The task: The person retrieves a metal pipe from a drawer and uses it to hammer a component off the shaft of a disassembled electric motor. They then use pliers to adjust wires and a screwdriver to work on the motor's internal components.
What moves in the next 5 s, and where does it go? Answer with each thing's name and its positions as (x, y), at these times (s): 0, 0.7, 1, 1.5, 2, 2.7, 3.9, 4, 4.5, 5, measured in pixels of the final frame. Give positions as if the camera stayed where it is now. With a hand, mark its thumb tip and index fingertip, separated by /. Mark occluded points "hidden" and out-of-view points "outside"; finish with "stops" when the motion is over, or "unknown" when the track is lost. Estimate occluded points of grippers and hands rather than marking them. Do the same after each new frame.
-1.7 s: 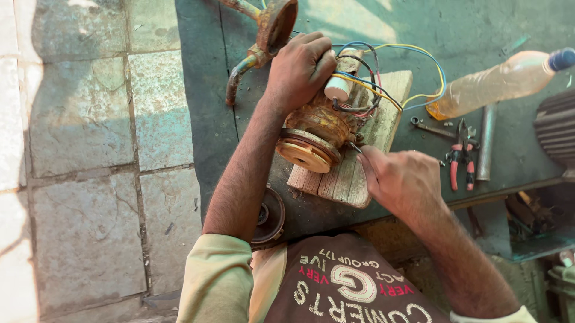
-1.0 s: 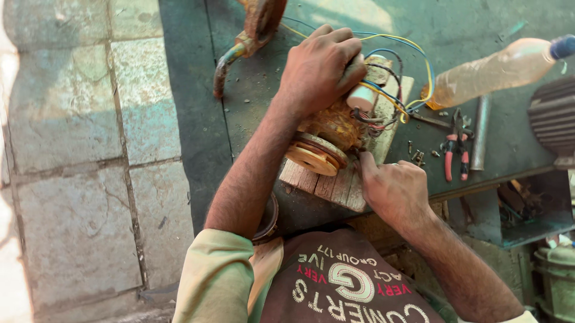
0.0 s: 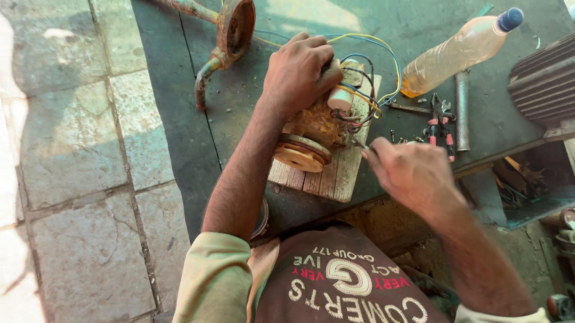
small steel wrench: (365, 149) (347, 156) (351, 155) (357, 154) (358, 143) (375, 166) hidden hidden (361, 171) (372, 172)
rusty pump motor with white capacitor: (314, 122) (314, 123) (313, 122) (315, 123) (321, 118) (329, 129) (319, 126) (316, 128) (316, 134) (307, 123)
left hand: (336, 64)/(324, 66) (333, 63)/(322, 66) (331, 61)/(320, 64) (326, 57)/(316, 64) (330, 53)/(320, 57) (325, 66)/(319, 71) (307, 72)/(301, 80) (309, 71)/(303, 80) (319, 64)/(313, 69) (303, 54)/(301, 59)
right hand: (361, 157)/(378, 160) (347, 161)/(355, 159) (348, 147)/(360, 149) (360, 159)/(364, 152) (356, 149)/(363, 145) (378, 175)/(378, 165) unknown

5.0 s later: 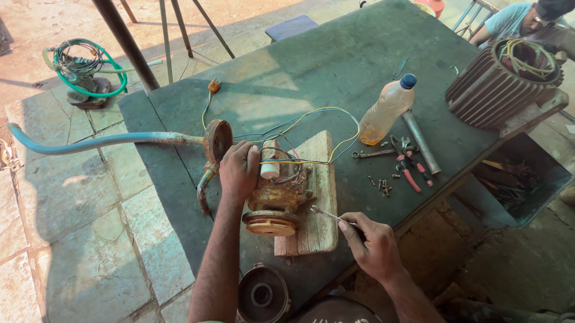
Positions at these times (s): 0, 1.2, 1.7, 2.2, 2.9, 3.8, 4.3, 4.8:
small steel wrench: (336, 218) (326, 214) (324, 218) (317, 223) (333, 213) (322, 220) (309, 209) (330, 215)
left hand: (254, 147)/(255, 149) (256, 149)/(258, 152) (260, 148)/(260, 154) (262, 147)/(261, 153) (268, 149)/(267, 153) stops
right hand: (342, 224)/(342, 219) (329, 220)/(333, 213) (325, 223)/(330, 217) (314, 229)/(322, 229) (332, 214)/(338, 212) (318, 224)/(329, 228) (310, 207)/(318, 206) (327, 214)/(333, 212)

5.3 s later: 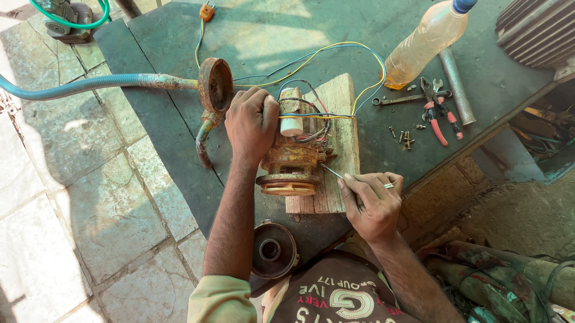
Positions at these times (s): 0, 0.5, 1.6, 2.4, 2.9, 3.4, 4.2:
small steel wrench: (340, 177) (346, 168) (350, 170) (346, 176) (331, 182) (339, 160) (342, 178)
right hand: (341, 182)/(347, 180) (342, 170)/(348, 164) (356, 171)/(361, 162) (354, 179)/(360, 175) (329, 189)/(337, 187) (344, 164)/(350, 160) (345, 183)/(350, 177)

